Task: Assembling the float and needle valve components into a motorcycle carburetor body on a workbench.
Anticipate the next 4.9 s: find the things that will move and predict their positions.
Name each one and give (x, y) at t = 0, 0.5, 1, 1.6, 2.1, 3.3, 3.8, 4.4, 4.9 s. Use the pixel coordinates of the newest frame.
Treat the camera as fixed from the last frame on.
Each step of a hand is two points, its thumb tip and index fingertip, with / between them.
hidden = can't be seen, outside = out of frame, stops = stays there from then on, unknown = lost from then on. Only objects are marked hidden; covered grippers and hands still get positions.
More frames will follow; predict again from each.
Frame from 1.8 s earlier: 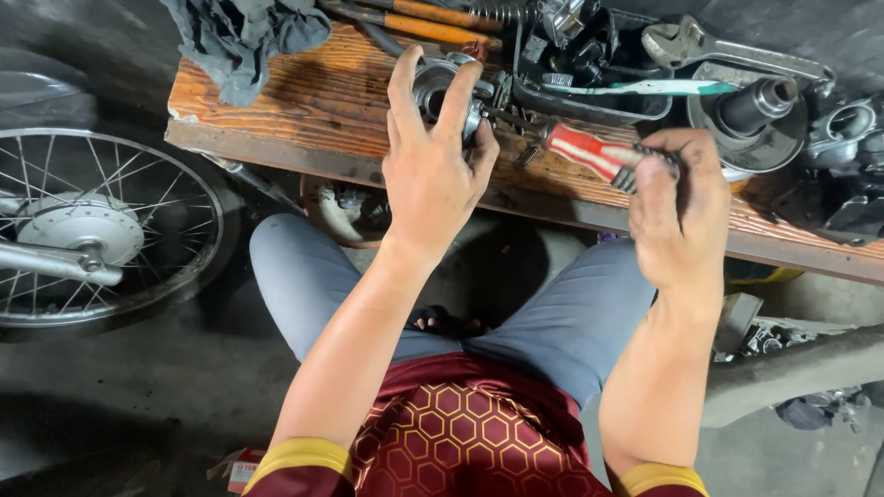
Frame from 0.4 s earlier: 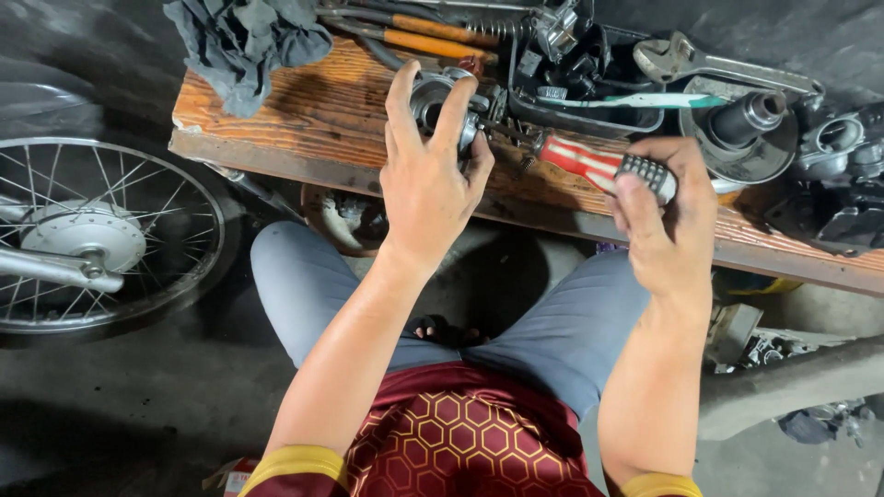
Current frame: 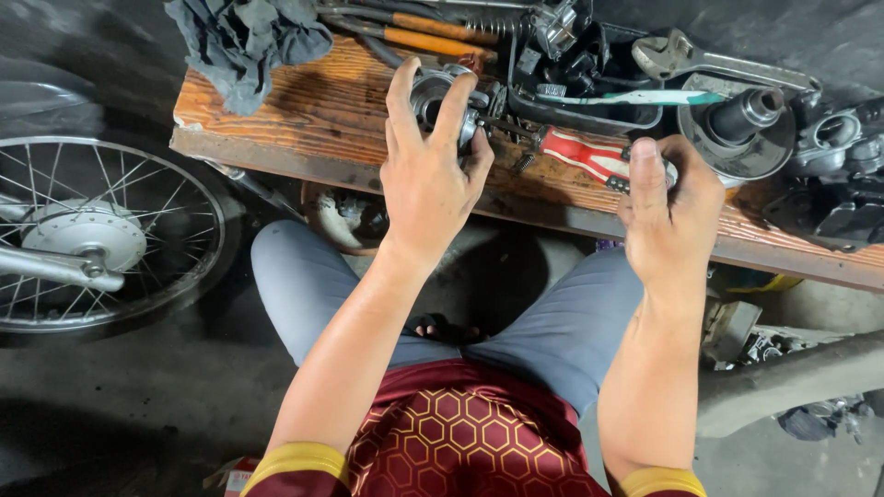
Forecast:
screwdriver with stars-and-stripes handle: (583, 150) (604, 178) (570, 165) (568, 174) (568, 189) (565, 181) (562, 168) (564, 176) (568, 181)
left hand: (472, 129)/(471, 81) (480, 136)/(448, 85) (475, 135)/(448, 95) (472, 136)/(454, 99) stops
right hand: (648, 144)/(642, 185) (670, 182)/(658, 190) (626, 169)/(616, 162) (618, 188)/(618, 174) (629, 190)/(620, 202) (626, 170)/(615, 179) (603, 193)/(625, 168) (578, 201)/(597, 167) (601, 165)/(624, 211)

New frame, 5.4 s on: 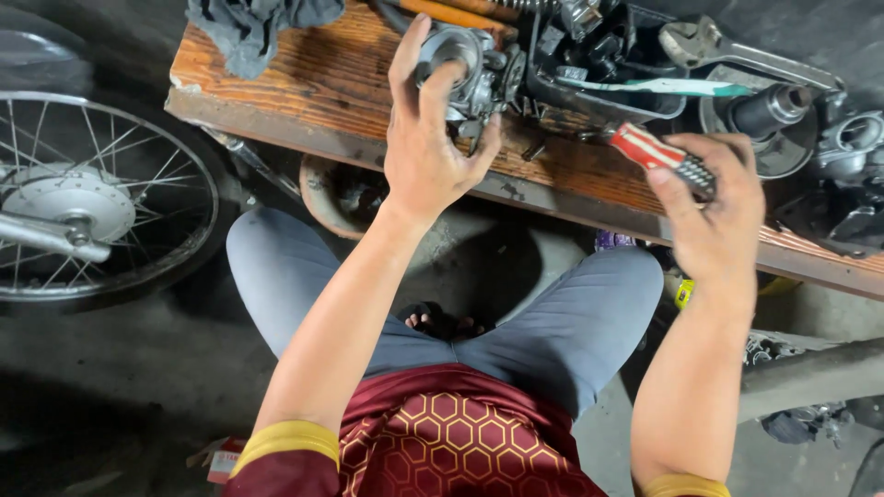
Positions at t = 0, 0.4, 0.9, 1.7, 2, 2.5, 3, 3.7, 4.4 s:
silver carburetor body: (467, 75) (466, 75) (467, 73) (463, 75) (462, 75) (460, 74) (461, 76) (441, 74) (443, 73)
screwdriver with stars-and-stripes handle: (644, 146) (613, 150) (605, 148) (605, 150) (605, 150) (605, 150) (598, 151) (561, 155) (568, 148)
left hand: (496, 109)/(465, 70) (489, 109)/(460, 61) (489, 110)/(459, 62) (495, 117)/(459, 67) (484, 116)/(457, 68) (481, 119)/(458, 69) (488, 116)/(464, 76) (453, 112)/(448, 79) (457, 109)/(451, 80)
right hand: (657, 169)/(670, 142) (623, 167)/(639, 136) (611, 160)/(627, 143) (485, 127)/(490, 119) (483, 120)/(483, 118) (481, 120)/(487, 117) (601, 164)/(614, 140) (567, 166)/(573, 143) (571, 163)/(585, 136)

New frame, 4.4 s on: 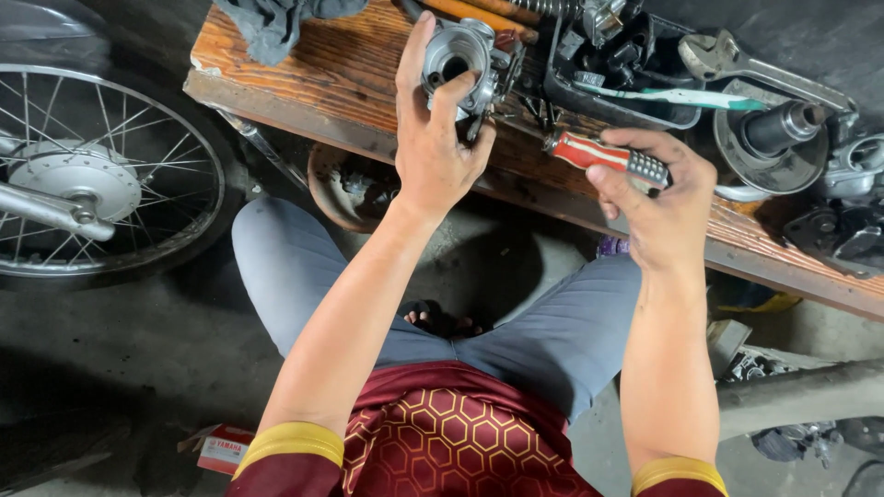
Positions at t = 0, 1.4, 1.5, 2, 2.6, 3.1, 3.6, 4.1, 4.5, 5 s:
screwdriver with stars-and-stripes handle: (588, 152) (585, 153) (583, 145) (586, 145) (592, 138) (648, 143) (654, 145) (646, 147) stops
left hand: (476, 108)/(474, 78) (471, 104)/(466, 74) (472, 104)/(466, 75) (472, 106)/(465, 69) (476, 104)/(464, 72) (480, 93)/(463, 68) (482, 92)/(463, 70) (483, 92)/(467, 70) (482, 97)/(466, 69) (487, 92)/(466, 70)
right hand: (588, 168)/(603, 142) (581, 176)/(592, 144) (580, 170)/(589, 144) (598, 159)/(616, 126) (600, 160)/(646, 111) (679, 158)/(687, 145) (678, 157)/(689, 145) (655, 152)/(660, 152) (595, 143)/(602, 136) (490, 107)/(491, 104)

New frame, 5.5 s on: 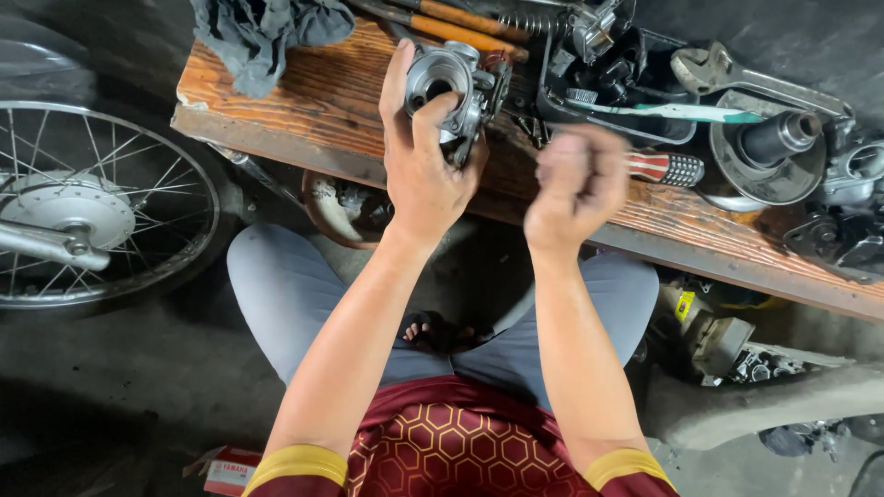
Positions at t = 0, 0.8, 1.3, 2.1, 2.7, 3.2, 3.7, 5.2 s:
silver carburetor body: (453, 94) (452, 93) (453, 96) (449, 82) (441, 65) stops
small thin metal screw: hidden (567, 158) (603, 154) (650, 149) (593, 153) (583, 151) (579, 152) (592, 157)
left hand: (471, 123)/(455, 98) (468, 126)/(454, 98) (474, 123)/(436, 84) (481, 124)/(392, 57) (478, 108)/(397, 43) (478, 106)/(399, 43) (485, 116)/(408, 54) (569, 155)/(539, 73)
right hand: (564, 138)/(560, 137) (583, 171)/(576, 159) (703, 161)/(701, 151) (654, 157)/(659, 162) (602, 163)/(605, 162) (589, 162)/(593, 163) (586, 161)/(589, 160) (599, 163)/(600, 162)

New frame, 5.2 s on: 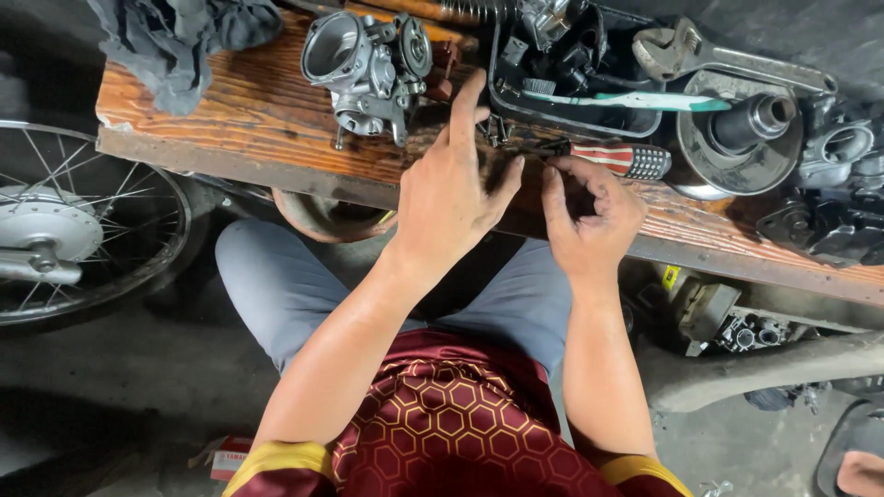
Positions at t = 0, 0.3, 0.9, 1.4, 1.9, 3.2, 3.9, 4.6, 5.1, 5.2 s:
left hand: (519, 163)/(478, 78) (496, 184)/(473, 115) (444, 181)/(446, 145) (451, 159)/(459, 127) (455, 164)/(458, 129) (453, 210)/(436, 194) (417, 125)/(325, 58) (412, 130)/(316, 61) (413, 133)/(320, 67) (413, 134)/(322, 66)
right hand: (552, 168)/(553, 166) (559, 163)/(560, 160) (571, 164)/(565, 163) (576, 163)/(572, 166) (572, 166)/(570, 172) (535, 159)/(536, 154) (474, 157)/(479, 158) (486, 160)/(483, 153) stops

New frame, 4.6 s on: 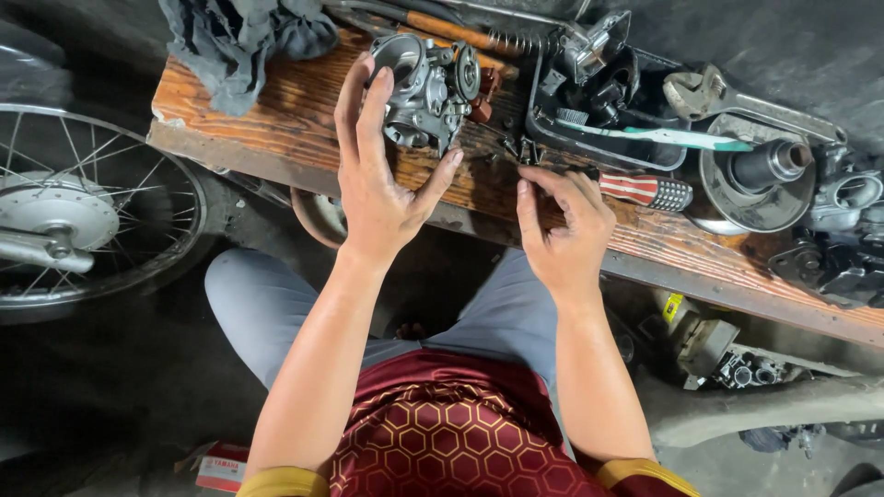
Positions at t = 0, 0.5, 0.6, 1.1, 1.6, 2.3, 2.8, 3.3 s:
silver carburetor body: (421, 90) (421, 90) (421, 90) (421, 90) (421, 90) (421, 90) (435, 121) (421, 97)
left hand: (460, 147)/(387, 77) (461, 150)/(391, 83) (461, 151)/(393, 82) (455, 148)/(393, 79) (466, 157)/(351, 88) (464, 160)/(346, 90) (462, 181)/(416, 141) (456, 160)/(377, 90)

